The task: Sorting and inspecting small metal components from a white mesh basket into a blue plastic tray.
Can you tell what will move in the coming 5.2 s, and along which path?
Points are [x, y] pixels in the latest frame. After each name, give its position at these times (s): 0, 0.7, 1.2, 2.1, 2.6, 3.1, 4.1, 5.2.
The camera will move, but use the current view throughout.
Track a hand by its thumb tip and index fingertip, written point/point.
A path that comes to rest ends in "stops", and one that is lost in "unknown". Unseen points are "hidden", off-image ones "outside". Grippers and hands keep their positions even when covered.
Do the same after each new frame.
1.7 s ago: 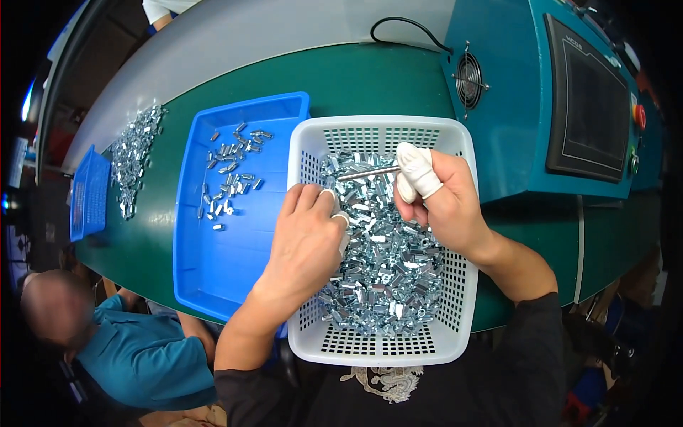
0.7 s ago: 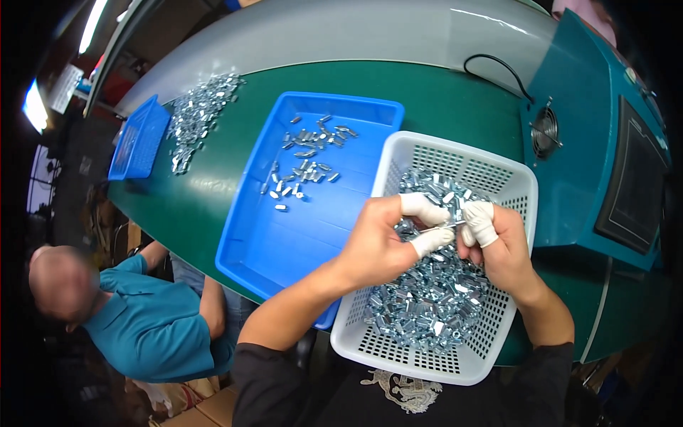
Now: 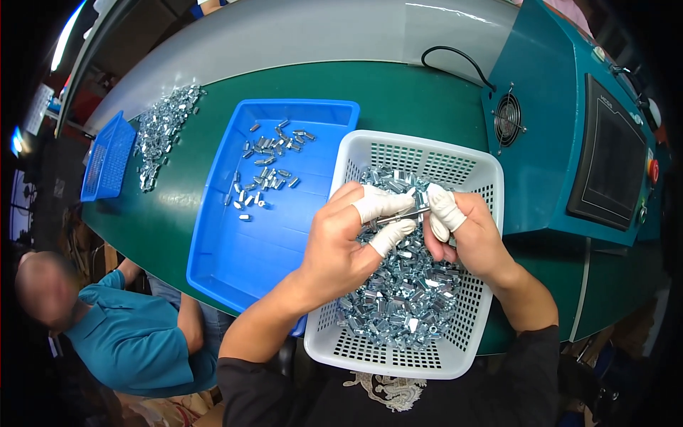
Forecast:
thin steel gauge rod: [406, 215] [426, 192] [425, 185] [414, 218] [426, 218] [409, 206] [445, 189] [419, 181]
small silver metal sleeve: hidden hidden [393, 214] [410, 218] [415, 219] [380, 210] [301, 159] hidden
left hand: [403, 225]/[405, 202] [388, 254]/[381, 243] [386, 225]/[393, 211] [405, 227]/[407, 207] [411, 220]/[418, 230] [408, 239]/[393, 181] [312, 167]/[309, 150] [378, 244]/[381, 235]
right hand: [438, 191]/[436, 236] [462, 177]/[450, 218] [462, 174]/[452, 217] [429, 206]/[429, 241] [440, 205]/[441, 239] [440, 178]/[428, 220] [467, 169]/[453, 206] [455, 170]/[444, 209]

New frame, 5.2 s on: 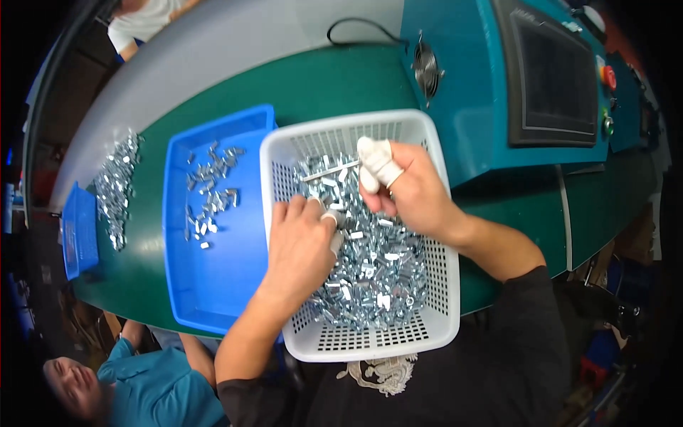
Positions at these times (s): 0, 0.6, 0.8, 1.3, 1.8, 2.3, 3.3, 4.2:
thin steel gauge rod: [333, 171] [335, 173] [335, 175] [334, 190] [339, 209] [334, 210] [345, 180] [334, 198]
small silver metal sleeve: hidden [326, 212] [295, 196] [314, 199] [338, 209] [337, 207] hidden hidden
left hand: [329, 238]/[329, 228] [322, 220]/[325, 210] [280, 200]/[288, 183] [309, 211]/[311, 192] [351, 226]/[336, 194] [336, 214]/[328, 200] [336, 239]/[342, 222] [320, 219]/[302, 202]
right hand: [366, 147]/[369, 189] [367, 150]/[372, 192] [368, 153]/[373, 194] [358, 174]/[372, 206] [358, 185]/[365, 216] [357, 185]/[371, 215] [374, 156]/[372, 189] [358, 177]/[372, 212]

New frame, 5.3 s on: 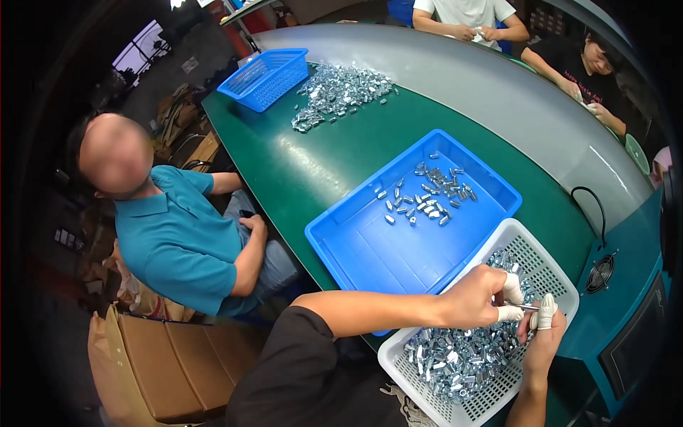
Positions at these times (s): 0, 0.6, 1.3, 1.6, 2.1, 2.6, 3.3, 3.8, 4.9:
thin steel gauge rod: [526, 307] [526, 296] [519, 303] [520, 307] [539, 296] [536, 295] [536, 291] [530, 296] [536, 294]
small silver metal sleeve: [514, 305] [514, 290] [521, 302] [518, 305] hidden hidden hidden hidden hidden
left hand: [517, 314]/[514, 303] [512, 316]/[526, 271] [515, 308]/[517, 297] [518, 312]/[520, 310] [498, 261]/[510, 237] [473, 310]/[480, 310] [504, 286]/[509, 272] [507, 290]/[514, 282] [504, 280]/[511, 265]
right hand: [551, 299]/[531, 312] [552, 293]/[528, 314] [544, 299]/[521, 314] [540, 309]/[521, 319] [567, 296]/[541, 322] [562, 295]/[539, 320] [561, 295]/[537, 319] [552, 297]/[531, 321] [558, 297]/[536, 316]

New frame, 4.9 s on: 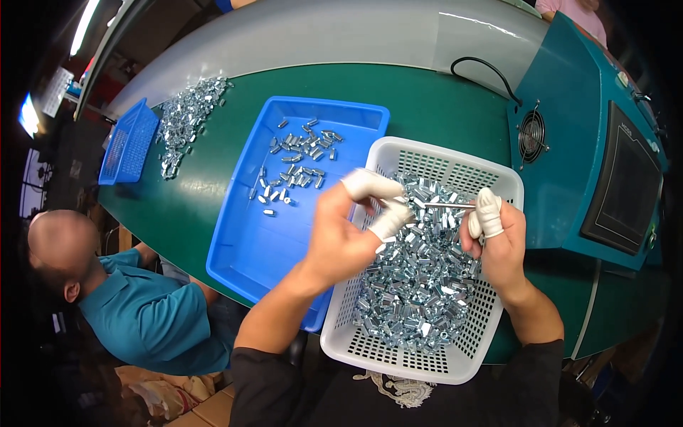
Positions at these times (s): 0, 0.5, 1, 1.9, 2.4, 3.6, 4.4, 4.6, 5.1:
thin steel gauge rod: [452, 206] [453, 206] [444, 206] [437, 212] [430, 226] [459, 203] [446, 205] [443, 204] [427, 229]
small silver metal sleeve: hidden hidden hidden [412, 213] [425, 225] [368, 141] stops
small silver metal sleeve: hidden hidden hidden hidden hidden hidden [406, 203] [409, 203] [420, 230]
left hand: [401, 212]/[397, 193] [412, 255]/[410, 239] [404, 249]/[408, 244] [414, 227]/[417, 204] [426, 233]/[429, 206] [407, 250]/[408, 239] [402, 216]/[405, 193] [403, 216]/[405, 197] [420, 244]/[422, 222]
right hand: [483, 196]/[468, 229] [484, 195]/[473, 229] [480, 194]/[469, 230] [466, 200]/[461, 236] [458, 213]/[451, 248] [496, 201]/[472, 208] [481, 196]/[471, 232] [476, 196]/[469, 231] [445, 222]/[438, 241]

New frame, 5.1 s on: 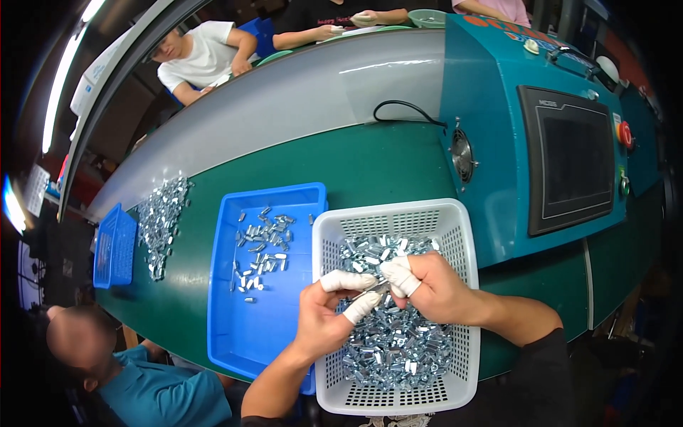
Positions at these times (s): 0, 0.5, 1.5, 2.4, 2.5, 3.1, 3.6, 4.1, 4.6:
thin steel gauge rod: [376, 286] [378, 285] [380, 256] [376, 264] [377, 263] [384, 278] [372, 287] [391, 270] [400, 254]
small silver metal sleeve: hidden hidden hidden [342, 268] [345, 269] [375, 281] [376, 284] [390, 266] [299, 252]
left hand: [374, 300]/[371, 281] [374, 293]/[377, 282] [373, 323]/[380, 312] [354, 278]/[347, 253] [356, 281]/[349, 257] [376, 295]/[373, 278] [389, 292]/[375, 268] [369, 282]/[360, 273] [390, 314]/[383, 303]
right hand: [390, 276]/[390, 293] [391, 280]/[395, 296] [409, 235]/[413, 273] [402, 246]/[408, 277] [402, 246]/[408, 278] [400, 257]/[407, 290] [393, 268]/[397, 295] [406, 254]/[413, 285] [424, 233]/[425, 266]

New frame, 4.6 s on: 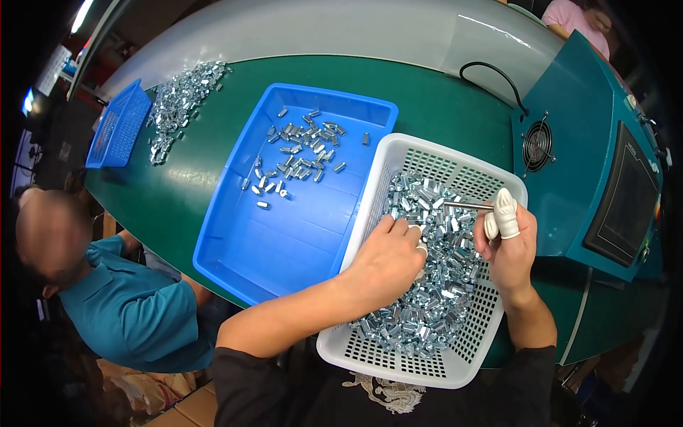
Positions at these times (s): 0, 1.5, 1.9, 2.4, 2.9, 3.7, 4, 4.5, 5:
thin steel gauge rod: [471, 206] [465, 210] [461, 211] [455, 207] [444, 229] [469, 205] [466, 206] [460, 207] [458, 206]
small silver metal sleeve: hidden hidden hidden [415, 205] [438, 230] hidden hidden hidden hidden
left hand: [419, 268]/[416, 254] [398, 257]/[404, 253] [396, 240]/[399, 238] [414, 219]/[417, 200] [431, 240]/[441, 224] [382, 179]/[377, 149] [407, 259]/[406, 247] [407, 258]/[408, 245] [385, 250]/[391, 245]
right hand: [505, 195]/[490, 229] [501, 200]/[477, 219] [495, 199]/[481, 231] [491, 197]/[479, 236] [454, 223]/[456, 261] [506, 196]/[479, 220] unknown

